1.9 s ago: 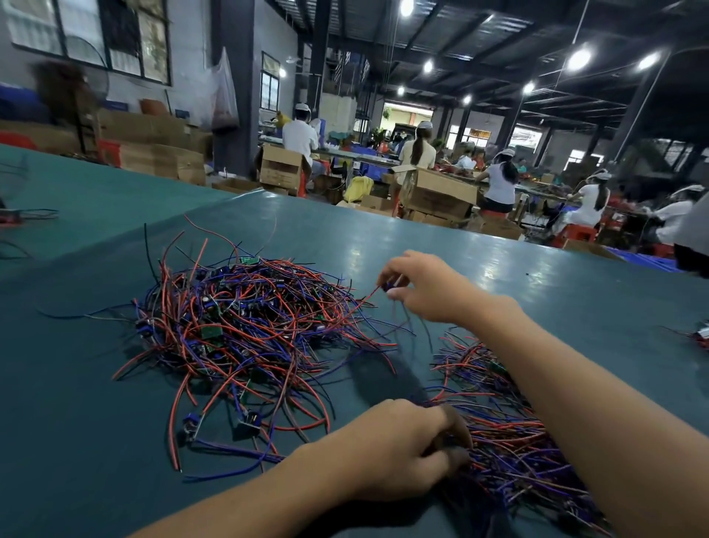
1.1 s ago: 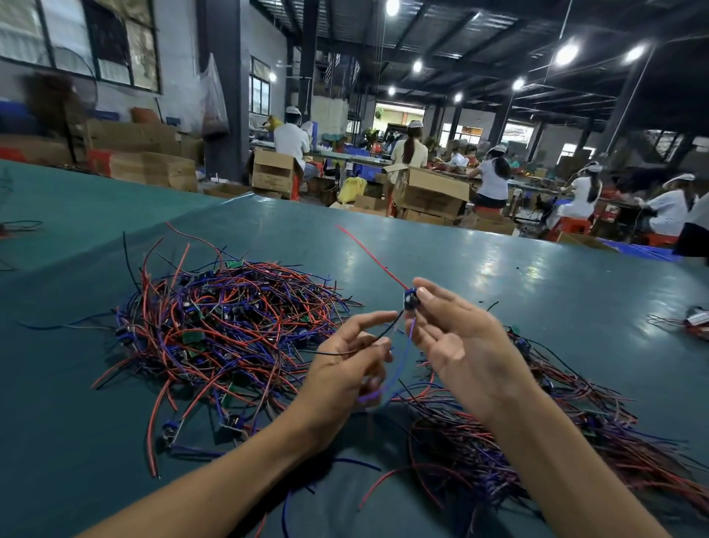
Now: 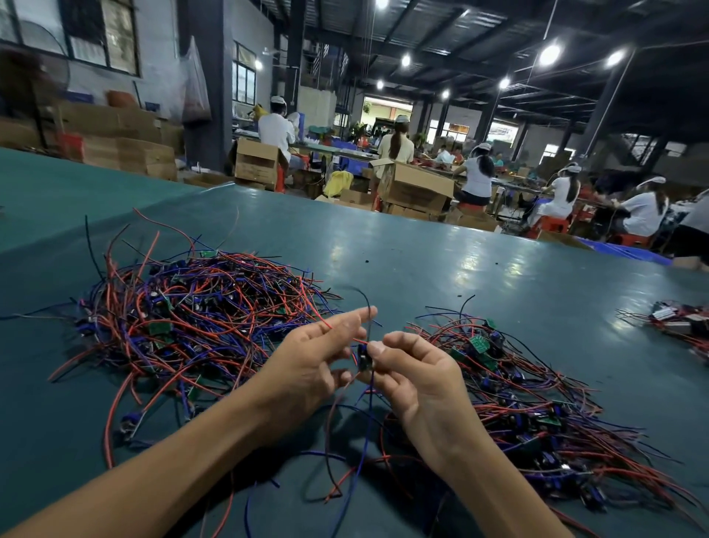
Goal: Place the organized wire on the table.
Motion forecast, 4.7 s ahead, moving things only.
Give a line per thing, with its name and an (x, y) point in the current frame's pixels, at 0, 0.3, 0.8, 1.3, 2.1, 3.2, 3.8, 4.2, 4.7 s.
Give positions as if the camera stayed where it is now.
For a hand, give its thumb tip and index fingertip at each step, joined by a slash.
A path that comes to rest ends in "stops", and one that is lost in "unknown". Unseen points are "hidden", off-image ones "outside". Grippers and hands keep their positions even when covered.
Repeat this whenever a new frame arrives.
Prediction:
small circuit module with red, black and blue wires: (363, 357) (365, 366) (365, 400) (354, 404) (391, 359) (470, 313) (529, 295) (562, 351) hidden
left hand: (362, 321)/(380, 312) (363, 342)/(364, 343) (359, 331)/(361, 350) (304, 291)/(322, 301) (382, 364)/(402, 395) (365, 336)/(363, 364) (376, 355)/(375, 378) (376, 354)/(375, 377) (378, 354)/(373, 370)
right hand: (369, 352)/(381, 339) (366, 361)/(369, 343) (354, 359)/(341, 382) (343, 368)/(333, 389) (402, 331)/(385, 342) (503, 313)/(503, 315) (564, 300)/(565, 300) (593, 340)/(591, 344) (594, 367)/(619, 405)

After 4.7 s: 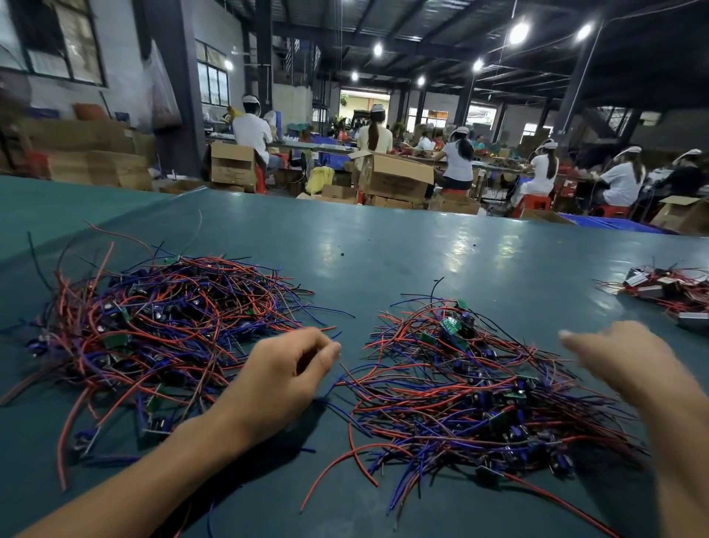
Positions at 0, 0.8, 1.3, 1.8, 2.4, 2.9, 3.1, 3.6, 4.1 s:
small circuit module with red, black and blue wires: hidden hidden hidden (244, 291) (254, 289) (319, 333) (345, 361) (341, 348) (335, 344)
left hand: (338, 345)/(335, 361) (257, 327)/(247, 312) (251, 318)/(247, 323) (246, 291)/(237, 306) (260, 296)/(256, 277) (308, 331)/(321, 317) (352, 369)/(349, 347) (346, 363)/(337, 336) (338, 331)/(330, 356)
right hand: (558, 336)/(583, 372) (338, 379)/(390, 392) (333, 384)/(386, 399) (326, 389)/(381, 403) (327, 385)/(377, 402) (339, 332)/(325, 374) (346, 332)/(325, 333) (357, 328)/(365, 327) (356, 325)/(346, 335)

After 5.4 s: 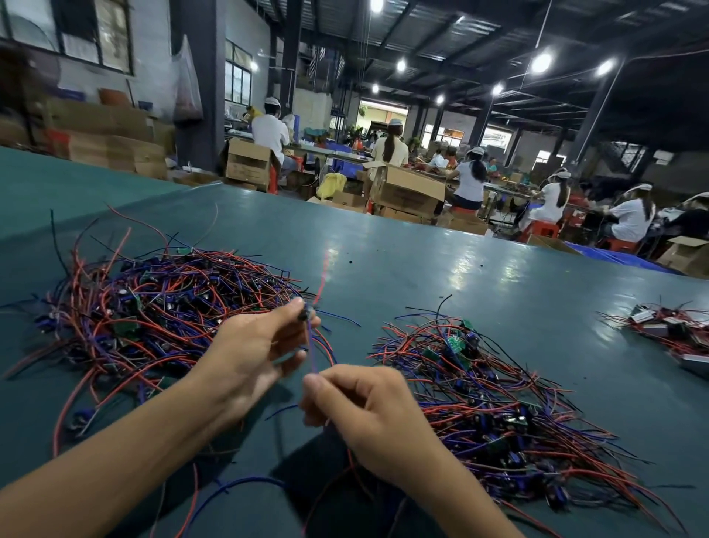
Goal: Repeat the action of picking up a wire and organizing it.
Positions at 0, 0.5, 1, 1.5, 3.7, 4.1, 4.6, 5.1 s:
small circuit module with red, black and blue wires: (306, 313) (298, 299) (316, 311) (443, 310) hidden hidden hidden hidden
small circuit module with red, black and blue wires: hidden hidden hidden hidden (256, 278) (309, 215) (358, 307) (334, 331)
left hand: (308, 300)/(317, 316) (299, 295)/(312, 303) (316, 298)/(312, 324) (348, 374)/(346, 379) (319, 402)/(302, 396) (349, 394)/(315, 393) (320, 329)/(337, 299) (321, 348)/(339, 315)
right hand: (309, 376)/(308, 412) (366, 339)/(353, 392) (329, 354)/(321, 350) (463, 296)/(448, 307) (246, 258)/(252, 264) (312, 199)/(309, 206) (365, 294)/(345, 299) (337, 334)/(330, 310)

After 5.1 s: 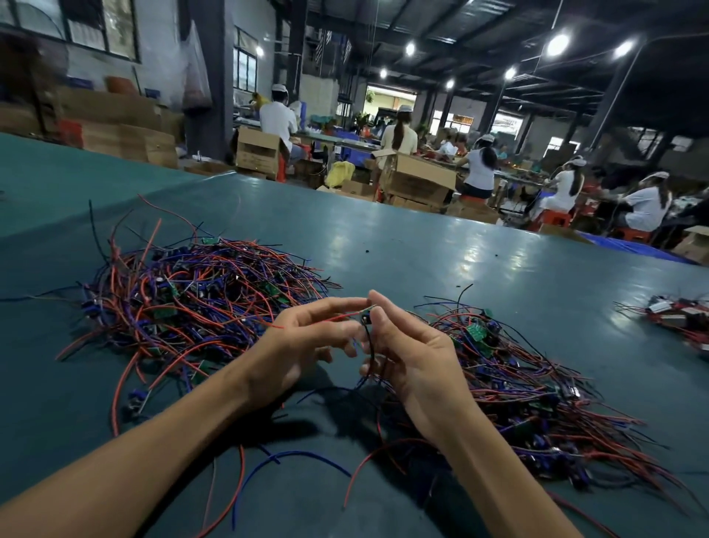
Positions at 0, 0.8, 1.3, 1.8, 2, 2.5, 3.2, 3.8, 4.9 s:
small circuit module with red, black and blue wires: (367, 317) (368, 331) (355, 317) (375, 361) (375, 388) (365, 398) (348, 300) (292, 288) (421, 308)
left hand: (356, 334)/(369, 302) (343, 336)/(376, 325) (352, 310)/(372, 315) (380, 357)/(382, 362) (387, 384)/(381, 385) (374, 392)/(375, 396) (348, 295)/(356, 298) (293, 270)/(292, 275) (377, 358)/(372, 362)
right hand: (371, 320)/(362, 298) (378, 336)/(375, 334) (428, 295)/(398, 284) (373, 325)/(371, 346) (397, 316)/(393, 327) (429, 304)/(418, 304) (374, 310)/(351, 326) (311, 359)/(306, 403) (423, 293)/(407, 309)

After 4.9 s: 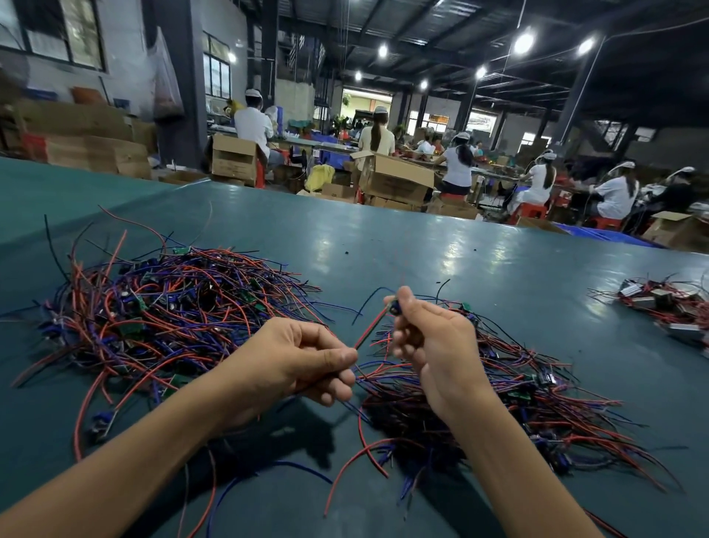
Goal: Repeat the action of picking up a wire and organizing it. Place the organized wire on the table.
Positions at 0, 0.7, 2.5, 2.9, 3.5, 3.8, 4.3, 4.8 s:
small circuit module with red, black and blue wires: (395, 306) (417, 290) (562, 389) hidden hidden hidden hidden hidden
small green circuit board with wires: hidden hidden hidden hidden (261, 301) (263, 288) (302, 272) (288, 283)
small circuit module with red and black wires: hidden hidden hidden hidden hidden hidden (329, 282) (308, 287)
left hand: (353, 359)/(349, 364) (298, 295)/(296, 287) (393, 399)/(397, 392) (379, 385)/(379, 381) (354, 403)/(360, 373) (369, 385)/(373, 366) (331, 320)/(337, 321) (292, 282)/(308, 287)
right hand: (398, 290)/(382, 308) (421, 288)/(408, 282) (567, 378)/(563, 383) (451, 241)/(468, 201) (293, 300)/(284, 305) (309, 263)/(310, 250) (344, 199)/(341, 197) (348, 352)/(341, 345)

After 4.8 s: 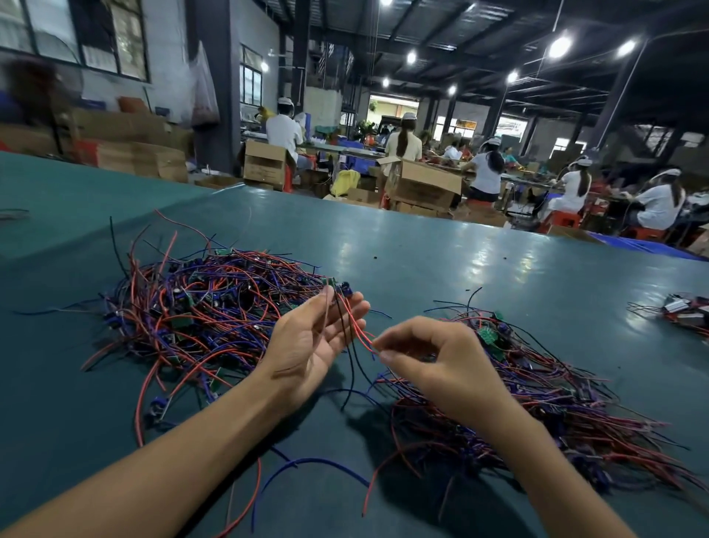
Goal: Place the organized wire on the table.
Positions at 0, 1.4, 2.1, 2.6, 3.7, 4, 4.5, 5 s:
small green circuit board with wires: (331, 286) (394, 328) (476, 307) (511, 327) (502, 327) (502, 327) (502, 327) hidden
small circuit module with red and black wires: (345, 291) hidden hidden (341, 327) (349, 297) (386, 252) (377, 325) (468, 269)
left hand: (331, 286)/(344, 291) (379, 337)/(423, 313) (380, 319)/(383, 326) (377, 375)/(379, 364) (371, 378)/(379, 365) (373, 369)/(377, 358) (361, 312)/(375, 309) (381, 348)/(390, 357)
right hand: (384, 355)/(378, 348) (399, 334)/(380, 355) (457, 317)/(444, 311) (514, 324)/(527, 341) (353, 291)/(362, 300) (385, 246)/(381, 253) (371, 340)/(367, 319) (471, 267)/(468, 266)

